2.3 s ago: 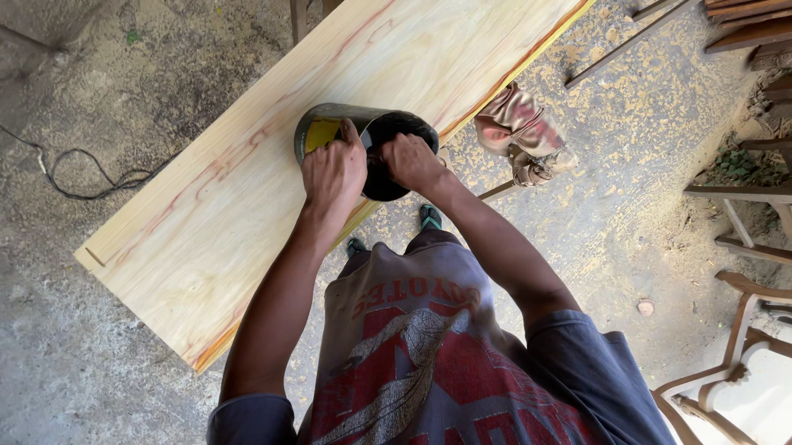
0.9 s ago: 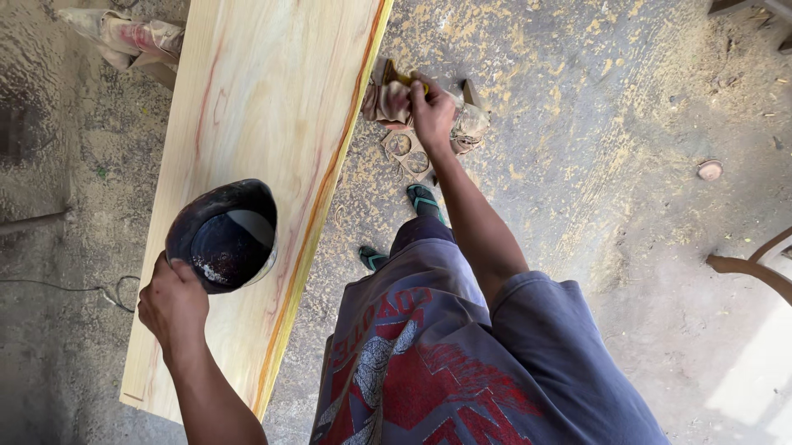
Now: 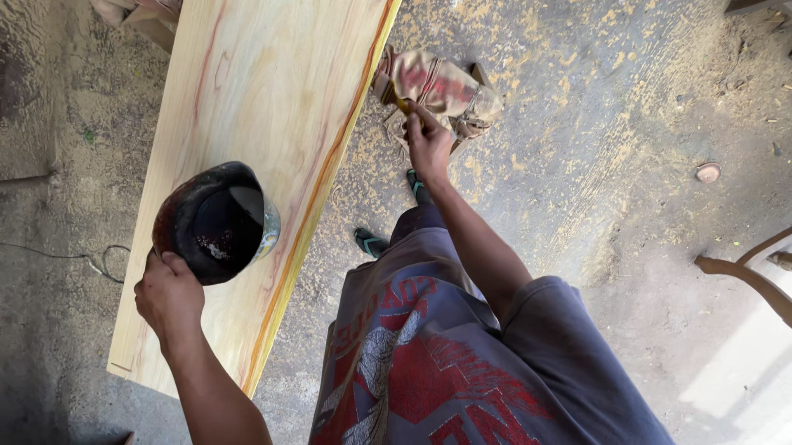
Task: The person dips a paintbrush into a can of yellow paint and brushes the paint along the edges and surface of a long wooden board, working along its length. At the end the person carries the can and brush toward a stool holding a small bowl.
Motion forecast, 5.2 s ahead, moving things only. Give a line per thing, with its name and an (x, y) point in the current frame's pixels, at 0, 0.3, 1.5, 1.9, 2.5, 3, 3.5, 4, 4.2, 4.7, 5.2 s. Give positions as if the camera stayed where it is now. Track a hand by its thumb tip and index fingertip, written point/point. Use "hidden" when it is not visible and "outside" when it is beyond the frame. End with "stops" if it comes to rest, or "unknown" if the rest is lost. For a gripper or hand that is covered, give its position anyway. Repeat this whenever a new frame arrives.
open paint can with dark interior: (217, 224) (214, 223) (234, 207) (232, 185) (320, 36) (335, 26) (334, 22) (333, 30) (334, 30) (322, 47) (308, 60)
yellow-handled paintbrush: (398, 100) (356, 179) (388, 104) (450, 90) outside (355, 17) (347, 41) outside outside outside outside
left hand: (168, 253)/(171, 256) (166, 251)/(166, 248) (186, 227)/(178, 218) (180, 205)/(173, 193) (273, 57)/(267, 66) (314, 42)/(285, 17) (320, 45)/(284, 15) (299, 42)/(279, 33) (295, 43)/(280, 40) (279, 68)/(265, 63) (267, 85)/(257, 84)
right hand: (408, 122)/(405, 110) (371, 179)/(365, 169) (401, 114)/(395, 102) (479, 101)/(471, 89) outside (373, 10)/(354, 11) (353, 40)/(347, 44) outside outside outside outside

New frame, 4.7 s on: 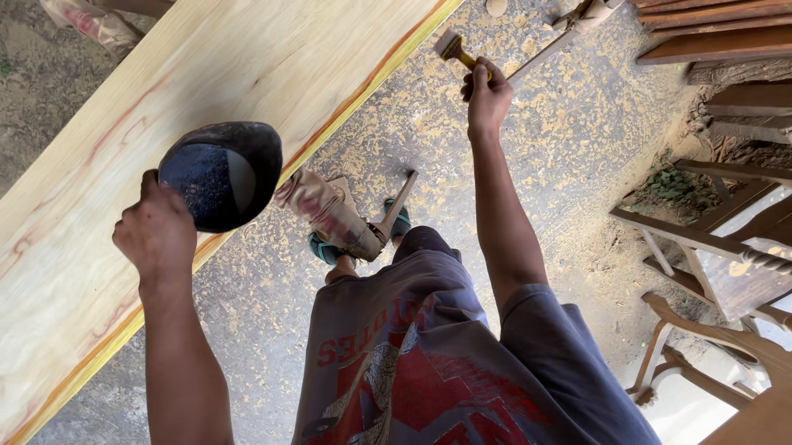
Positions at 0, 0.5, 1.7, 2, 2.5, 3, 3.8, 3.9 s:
open paint can with dark interior: (220, 177) (206, 179) (241, 163) (237, 169) (238, 174) (233, 172) (235, 163) (234, 162)
yellow-handled paintbrush: (463, 57) (407, 95) (330, 180) (324, 173) (302, 215) (337, 168) (479, 12) (491, 7)
left hand: (166, 188)/(158, 176) (151, 194)/(146, 186) (186, 170)/(173, 164) (191, 175)/(179, 169) (192, 177)/(187, 172) (187, 176)/(175, 170) (183, 186)/(181, 187) (183, 184)/(181, 186)
right hand: (479, 64)/(474, 56) (430, 93)/(427, 86) (342, 187)/(330, 181) (328, 173)/(315, 170) (311, 199)/(300, 195) (352, 165)/(342, 159) (491, 17)/(487, 9) (508, 19)/(505, 10)

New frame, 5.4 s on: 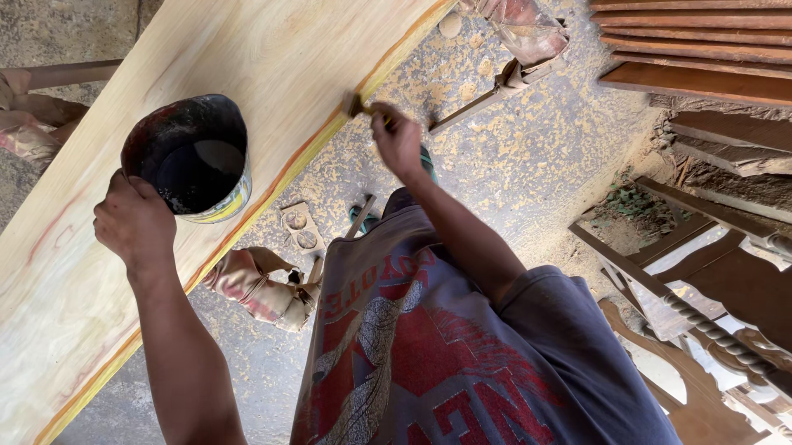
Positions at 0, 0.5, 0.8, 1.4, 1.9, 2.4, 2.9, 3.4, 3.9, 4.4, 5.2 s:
open paint can with dark interior: (189, 158) (191, 157) (195, 154) (203, 153) (190, 153) (191, 150) (203, 151) (220, 155) (220, 161) (217, 150) (175, 174)
yellow-handled paintbrush: (369, 111) (382, 106) (388, 114) (358, 133) (405, 86) (409, 85) (381, 97) (221, 170) (228, 163) (294, 128) outside
left hand: (133, 180)/(137, 188) (135, 170)/(136, 175) (138, 163)/(140, 170) (143, 159)/(146, 166) (134, 163)/(133, 171) (133, 156)/(129, 166) (153, 161)/(154, 169) (197, 159)/(179, 141) (196, 166)/(173, 147) (172, 155)/(175, 156) (123, 204)/(124, 203)
right hand: (381, 113)/(375, 102) (386, 113)/(381, 102) (389, 120)/(386, 109) (365, 136)/(362, 128) (419, 83)/(414, 74) (423, 87)/(417, 73) (398, 106)/(393, 94) (232, 166)/(220, 161) (222, 167)/(218, 162) (319, 124)/(303, 114) outside

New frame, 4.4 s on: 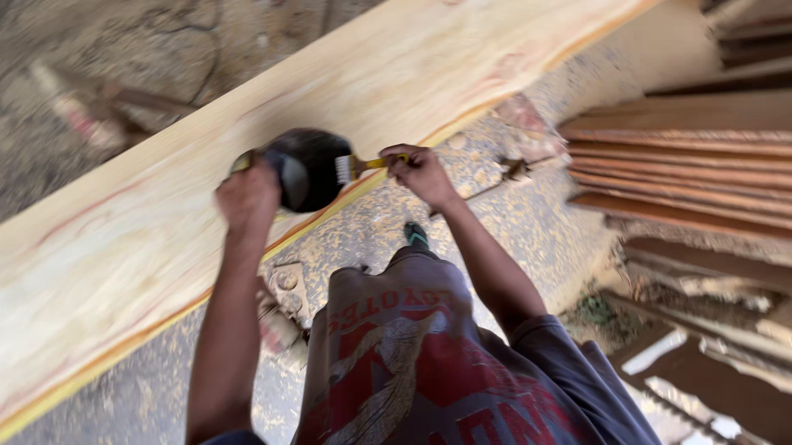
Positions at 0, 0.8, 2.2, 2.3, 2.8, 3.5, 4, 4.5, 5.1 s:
open paint can with dark interior: (297, 169) (239, 188) (242, 184) (240, 188) (238, 197) (243, 188) (250, 188) (264, 189) (261, 246)
yellow-handled paintbrush: (370, 164) (555, 109) (537, 113) (553, 108) (502, 129) (497, 140) (467, 151) (418, 176) (476, 275)
left hand: (261, 163)/(259, 167) (192, 198)/(188, 200) (195, 195)/(190, 203) (194, 200)/(189, 205) (193, 216)/(190, 219) (196, 209)/(197, 212) (206, 207)/(206, 203) (226, 212)/(220, 204) (231, 257)/(232, 259)
right hand: (392, 165)/(380, 155) (568, 111)/(565, 105) (547, 114)/(545, 107) (558, 113)/(557, 106) (512, 139)/(511, 131) (501, 149)/(498, 141) (476, 156)/(469, 148) (425, 180)/(423, 169) (486, 280)/(485, 272)

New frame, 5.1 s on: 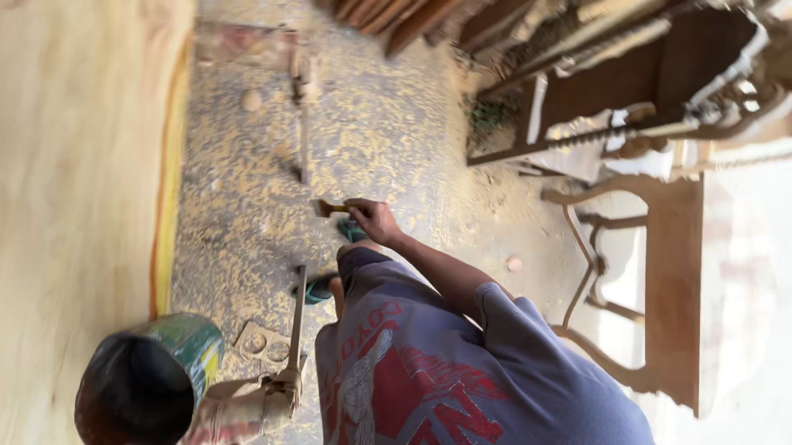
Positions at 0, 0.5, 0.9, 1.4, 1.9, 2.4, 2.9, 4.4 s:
open paint can with dark interior: (148, 381) (263, 301) (449, 214) (562, 212) (592, 186) (599, 153) (591, 146) (630, 142)
yellow-handled paintbrush: (338, 209) (482, 235) (574, 265) (591, 318) (615, 277) (640, 215) (635, 220) (655, 173)
left hand: (129, 420)/(136, 419) (249, 308)/(247, 316) (425, 211)/(415, 217) (556, 191)/(545, 192) (588, 169)/(579, 170) (590, 144)/(581, 148) (584, 140)/(576, 142) (629, 144)/(614, 132)
right hand: (347, 205)/(343, 198) (491, 230)/(484, 225) (583, 273)/(577, 265) (593, 325)/(588, 322) (620, 285)/(614, 283) (651, 225)/(643, 223) (646, 230)/(638, 227) (664, 180)/(657, 178)

